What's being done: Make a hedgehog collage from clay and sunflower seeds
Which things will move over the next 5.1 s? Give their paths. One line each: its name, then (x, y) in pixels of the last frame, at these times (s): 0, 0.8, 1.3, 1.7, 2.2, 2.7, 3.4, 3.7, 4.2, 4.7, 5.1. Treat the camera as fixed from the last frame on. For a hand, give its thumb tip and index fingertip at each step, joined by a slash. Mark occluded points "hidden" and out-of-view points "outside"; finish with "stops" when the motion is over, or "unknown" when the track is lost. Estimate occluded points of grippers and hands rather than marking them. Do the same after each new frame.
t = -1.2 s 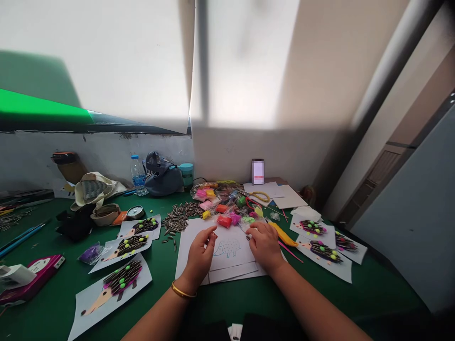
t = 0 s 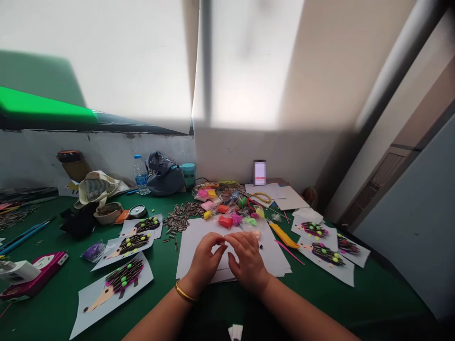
small piece of peach clay: (225, 243) (230, 250) stops
left hand: (226, 245)/(225, 244) (231, 251)/(230, 256) (230, 251)/(229, 256) (231, 251)/(230, 254) (231, 251)/(228, 253) (235, 256)/(232, 258) (231, 250)/(229, 254) stops
right hand: (233, 252)/(225, 238) (230, 253)/(228, 249) (231, 252)/(227, 249) (232, 252)/(229, 248) (234, 253)/(228, 249) (229, 257)/(228, 252) (234, 254)/(229, 247) (234, 253)/(229, 250) (236, 250)/(234, 252) (234, 252)/(234, 257) (232, 251)/(231, 254)

